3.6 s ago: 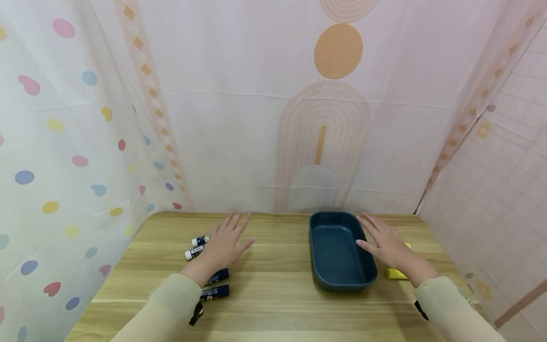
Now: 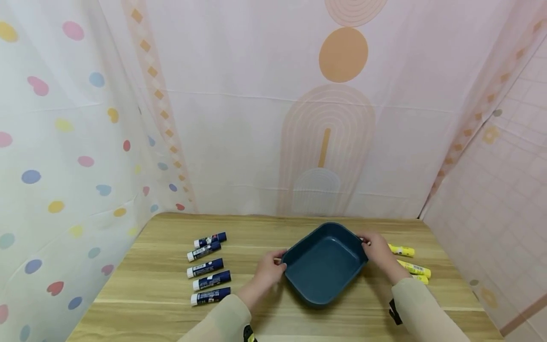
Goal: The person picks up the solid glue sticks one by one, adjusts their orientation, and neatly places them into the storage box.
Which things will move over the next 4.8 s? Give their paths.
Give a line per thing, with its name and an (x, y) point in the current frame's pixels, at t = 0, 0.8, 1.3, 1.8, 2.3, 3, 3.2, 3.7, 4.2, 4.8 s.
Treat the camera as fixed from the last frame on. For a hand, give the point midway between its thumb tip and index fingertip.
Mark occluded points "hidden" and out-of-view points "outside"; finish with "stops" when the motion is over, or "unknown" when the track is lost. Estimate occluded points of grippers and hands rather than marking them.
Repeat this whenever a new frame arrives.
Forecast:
dark teal storage box: (325, 264) (315, 265) (315, 266) (307, 261) stops
yellow glue stick: (411, 279) (411, 279) (411, 279) (411, 279) (411, 279) (411, 279) (411, 279) (408, 279) (407, 280) (398, 272)
left hand: (274, 256) (258, 250) (258, 261) (252, 247) stops
right hand: (345, 239) (340, 243) (336, 243) (334, 249) (332, 248) (360, 262) (374, 270) (384, 275) (382, 275) (376, 263)

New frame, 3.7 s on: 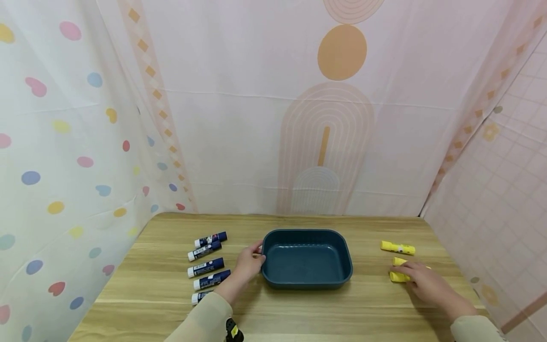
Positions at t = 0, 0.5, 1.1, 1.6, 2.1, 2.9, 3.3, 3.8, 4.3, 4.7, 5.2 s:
yellow glue stick: (409, 277) (408, 278) (399, 270) (391, 263) (375, 253) (334, 247) (317, 250) (296, 256) (283, 261) (277, 263) (274, 263)
right hand: (385, 273) (383, 273) (376, 262) (370, 250) (358, 238) (321, 235) (303, 238) (283, 245) (268, 250) (263, 253) (259, 252)

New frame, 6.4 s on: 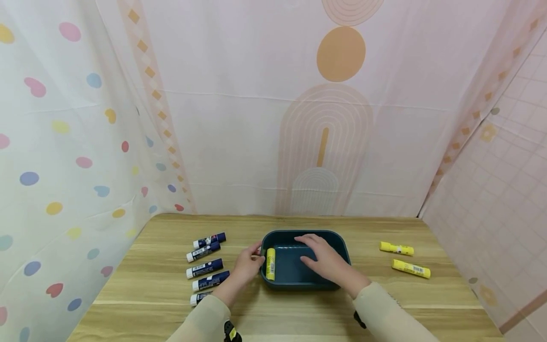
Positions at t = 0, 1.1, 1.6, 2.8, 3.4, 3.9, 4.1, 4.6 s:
yellow glue stick: (411, 269) (411, 269) (411, 269) (409, 268) (395, 261) (388, 258) (382, 256) (367, 250)
right hand: (285, 247) (354, 248) (377, 254) (388, 264) (376, 252) (366, 249) (363, 246) (350, 239)

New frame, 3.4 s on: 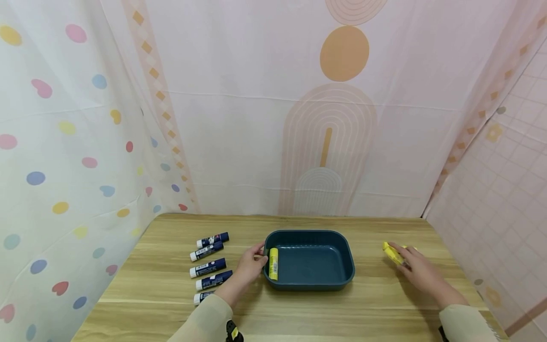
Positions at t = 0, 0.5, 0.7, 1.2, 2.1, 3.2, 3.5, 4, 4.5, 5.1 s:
yellow glue stick: (399, 261) (391, 258) (386, 257) (370, 250) (324, 250) (286, 263) (286, 264) stops
right hand: (379, 253) (370, 249) (366, 246) (353, 239) (309, 239) (272, 252) (271, 253) (268, 254) (268, 253) (286, 245)

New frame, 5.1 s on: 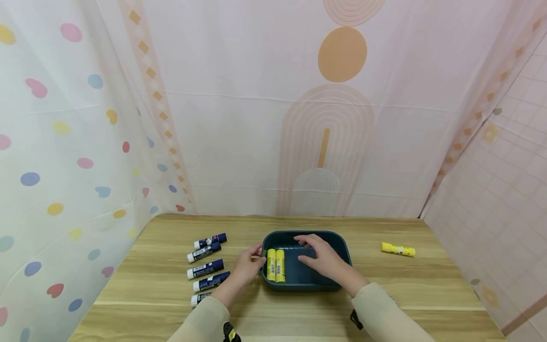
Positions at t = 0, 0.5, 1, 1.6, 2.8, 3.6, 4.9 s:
yellow glue stick: (398, 250) (398, 250) (398, 250) (397, 249) (388, 242) (362, 236) (302, 260)
right hand: (284, 246) (318, 242) (355, 238) (373, 244) (368, 237) (343, 226) (286, 249)

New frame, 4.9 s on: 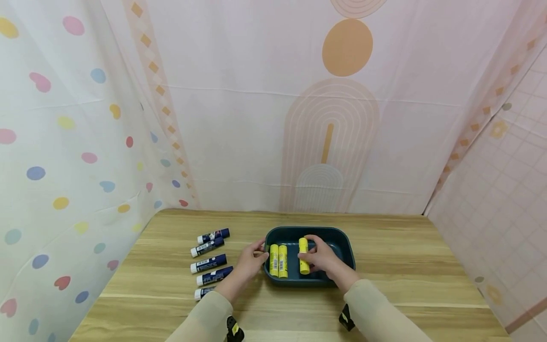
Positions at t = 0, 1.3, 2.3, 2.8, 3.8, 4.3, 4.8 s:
yellow glue stick: (304, 256) (291, 260) stops
navy glue stick with white end: (215, 292) (215, 292) (215, 292) (215, 291) (235, 273) (244, 261) (266, 246)
left hand: (255, 244) (255, 244) (240, 255) (224, 285) (232, 261) (236, 246) (255, 232)
right hand: (289, 245) (278, 253) (326, 237) (335, 243) stops

